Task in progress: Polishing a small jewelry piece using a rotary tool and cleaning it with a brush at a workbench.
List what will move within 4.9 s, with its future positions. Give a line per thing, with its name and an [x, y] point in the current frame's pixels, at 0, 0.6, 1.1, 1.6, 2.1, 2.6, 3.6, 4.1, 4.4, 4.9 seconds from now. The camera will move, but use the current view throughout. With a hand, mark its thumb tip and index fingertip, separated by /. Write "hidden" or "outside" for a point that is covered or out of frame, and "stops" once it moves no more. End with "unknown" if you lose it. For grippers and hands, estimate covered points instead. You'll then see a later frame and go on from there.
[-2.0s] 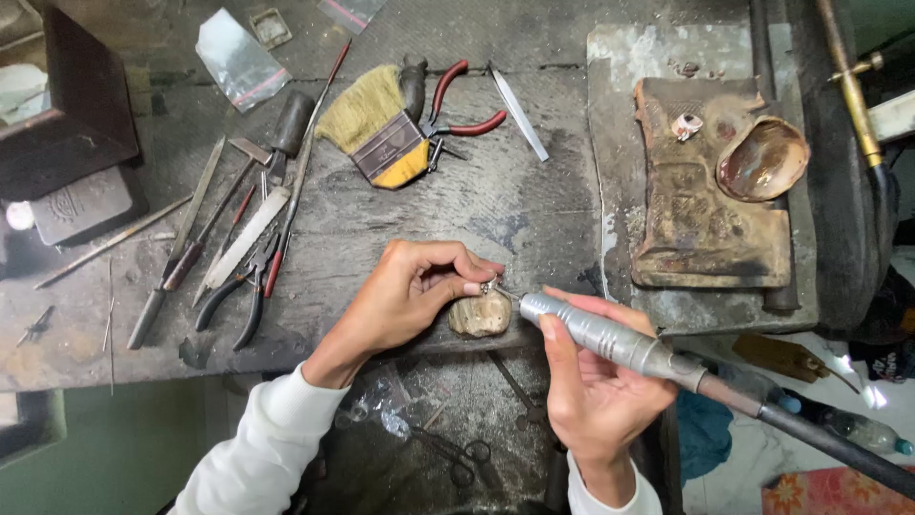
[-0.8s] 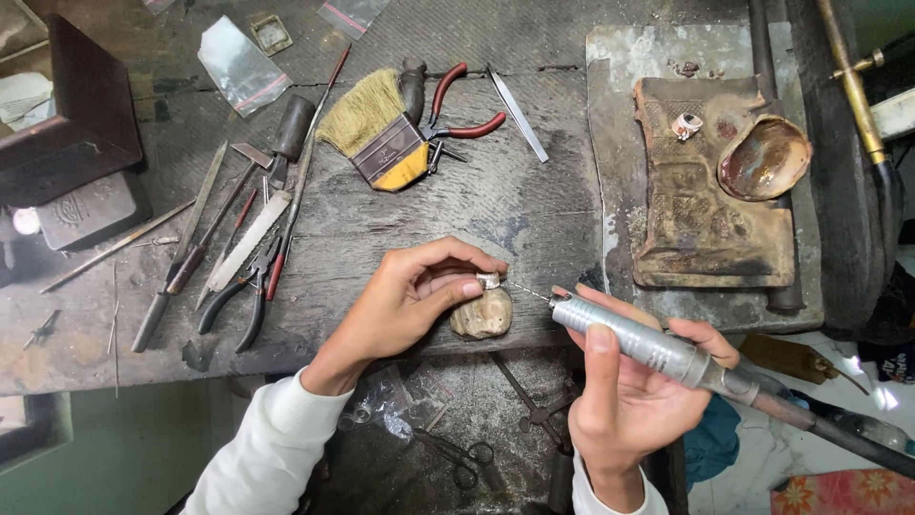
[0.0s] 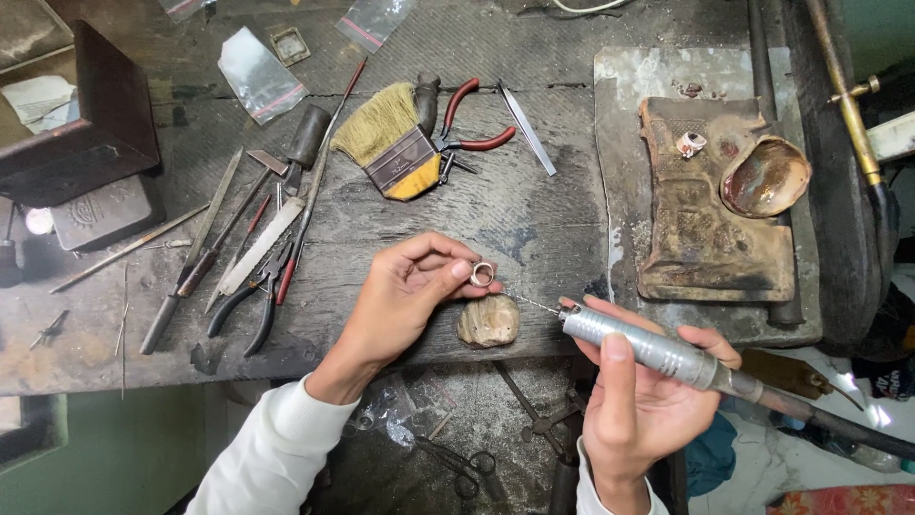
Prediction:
small silver ring: [482, 273] [499, 292] stops
silver rotary tool handpiece: [650, 349] [630, 351] [623, 342] [618, 342] stops
left hand: [466, 267]/[473, 263] [492, 304]/[488, 298] [491, 297]/[495, 297] [491, 294]/[482, 301] [490, 292]/[488, 294] [490, 293]/[480, 300] stops
right hand: [615, 338]/[680, 337] [599, 341]/[653, 337] [596, 331]/[648, 331] [590, 329]/[643, 330] [590, 331]/[644, 331] [576, 326]/[626, 321] [563, 320]/[595, 310] [561, 320]/[589, 310] [556, 319]/[588, 306] [554, 319]/[590, 306]

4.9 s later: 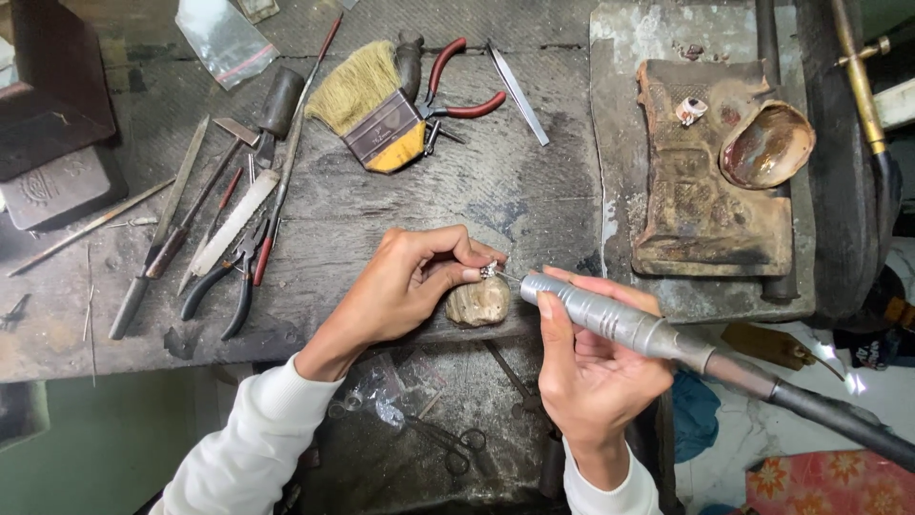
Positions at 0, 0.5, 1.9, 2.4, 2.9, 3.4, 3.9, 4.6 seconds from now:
silver rotary tool handpiece: [609, 318] [610, 316] [647, 342] [648, 342] [630, 332] [606, 332] [597, 328] [607, 322]
left hand: [479, 266]/[468, 276] [480, 265]/[469, 276] [477, 251]/[499, 257] [483, 250]/[507, 256] [478, 273]/[480, 275] [478, 267]/[467, 275] stops
right hand: [546, 296]/[584, 282] [549, 291]/[583, 280] [612, 327]/[680, 324] [613, 332]/[682, 322] [604, 323]/[657, 317] [568, 317]/[626, 315] [550, 306]/[600, 302] [550, 297]/[598, 292]

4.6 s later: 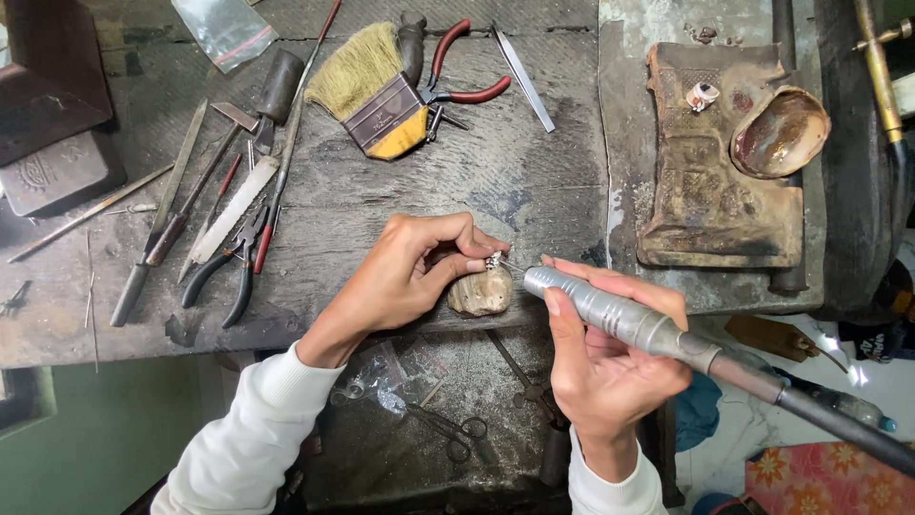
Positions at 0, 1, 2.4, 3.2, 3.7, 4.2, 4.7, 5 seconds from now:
silver rotary tool handpiece: [612, 313] [615, 310] [623, 310] [607, 317] [612, 314] [635, 320] [619, 316] [616, 320]
right hand: [554, 287]/[603, 283] [552, 287]/[597, 279] [595, 301]/[641, 299] [554, 298]/[589, 283] [557, 291]/[588, 276] [586, 295]/[617, 283] [565, 295]/[601, 284] [561, 296]/[591, 280]

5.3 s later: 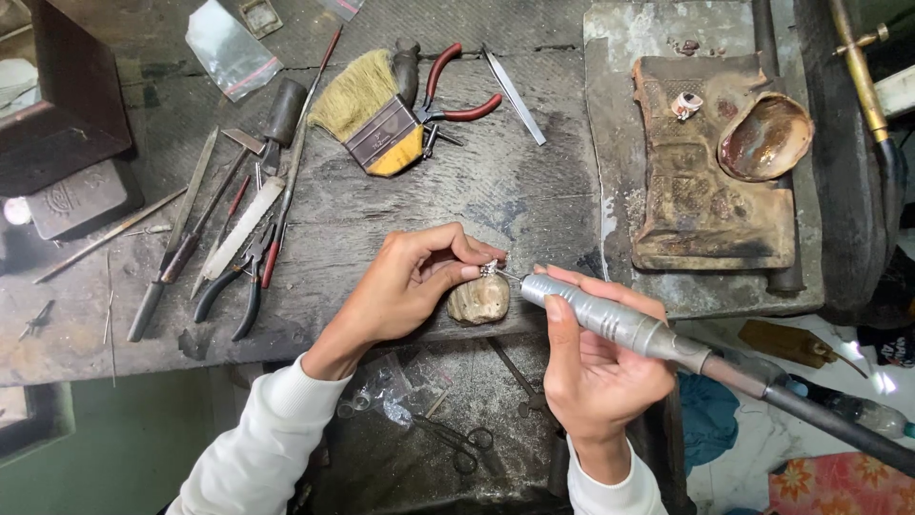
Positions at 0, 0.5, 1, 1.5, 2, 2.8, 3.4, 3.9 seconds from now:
small silver ring: [489, 267] [489, 269] [490, 270] [490, 268] [491, 269] [409, 330] [380, 391] [387, 416]
silver rotary tool handpiece: [606, 318] [599, 316] [598, 313] [615, 326] [673, 300] [684, 186] stops
yellow-handled paintbrush: [373, 123] [373, 123] [373, 123] [373, 123] [373, 123] [373, 123] [367, 104] [600, 325]
left hand: [478, 268]/[465, 274] [477, 266]/[472, 276] [479, 268]/[474, 276] [479, 270]/[475, 275] [481, 273]/[483, 270] [411, 349]/[412, 320] [377, 399]/[369, 394] [399, 429]/[383, 418]
right hand: [555, 297]/[586, 285] [540, 296]/[567, 279] [537, 295]/[562, 275] [557, 299]/[585, 282] [650, 291]/[660, 287] [721, 259]/[765, 225] [361, 145]/[392, 94] [573, 354]/[672, 318]

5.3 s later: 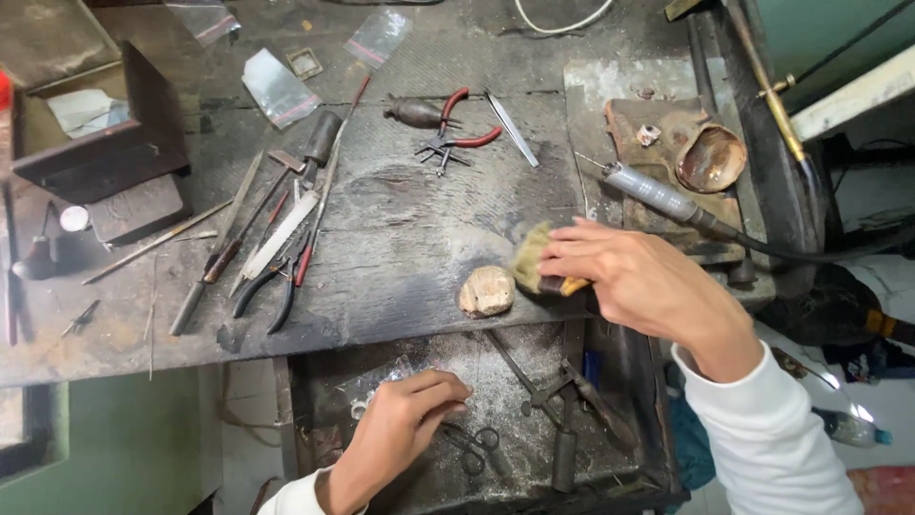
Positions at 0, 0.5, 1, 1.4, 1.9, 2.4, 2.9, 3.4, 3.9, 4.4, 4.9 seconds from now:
small silver ring: hidden hidden hidden [454, 390] [469, 378] [482, 375] [480, 371] [487, 377] [484, 380] [483, 377] [481, 373]
yellow-handled paintbrush: [548, 266] [538, 349] [541, 267] [581, 283] [554, 356] [499, 344] [500, 341] [513, 350] stops
left hand: [464, 405]/[466, 401] [461, 399]/[465, 390] [461, 402]/[462, 395] [459, 396]/[462, 385] [476, 395]/[465, 371] [479, 385]/[475, 363] [479, 385]/[476, 348] [478, 380]/[482, 362] [484, 396]/[484, 363] [482, 401]/[482, 357] [481, 386]/[480, 360]
right hand: [611, 276]/[540, 267] [586, 353]/[544, 347] [612, 275]/[521, 258] [618, 317]/[590, 272] [565, 373]/[582, 340] [490, 391]/[489, 358] [488, 383]/[495, 355] [484, 379]/[497, 361] stops

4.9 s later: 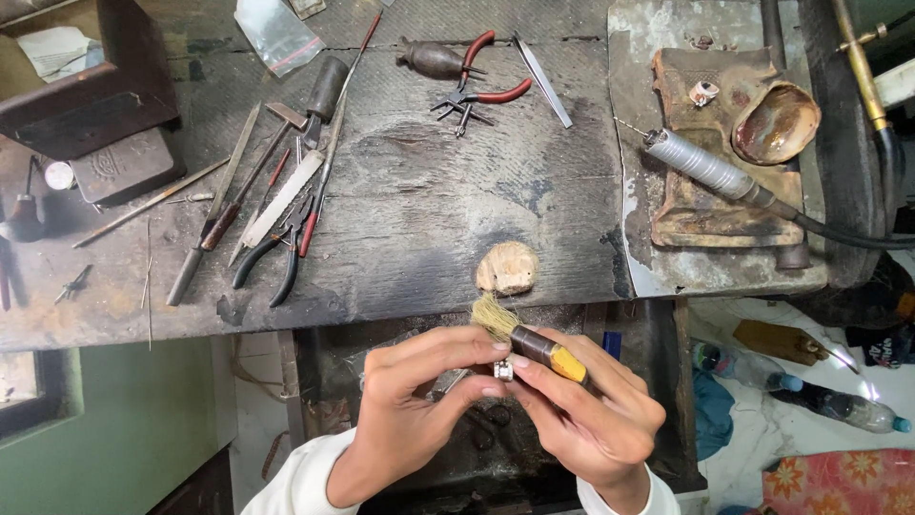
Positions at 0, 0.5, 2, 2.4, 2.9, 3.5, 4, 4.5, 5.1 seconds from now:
small silver ring: [503, 369] [467, 352] [504, 256] [516, 241] stops
silver rotary tool handpiece: [703, 167] [703, 167] [708, 169] [720, 272] [649, 254] [639, 264] [643, 273] [637, 280] [621, 287]
yellow-handled paintbrush: [529, 339] [553, 357] [509, 154] stops
left hand: [503, 383]/[502, 355] [485, 364]/[467, 337] [509, 268]/[502, 248] [521, 263]/[502, 251] [514, 259]/[519, 233] [507, 246]/[512, 241] [508, 245]/[509, 243] [512, 246]/[503, 251] [509, 243]/[497, 253]
right hand: [502, 376]/[517, 362] [556, 375]/[590, 361] [697, 181]/[718, 171] [707, 269]/[771, 267] [627, 257]/[664, 234] [611, 264]/[670, 251] [608, 267]/[672, 262] [595, 272]/[666, 270] [574, 271]/[595, 256]

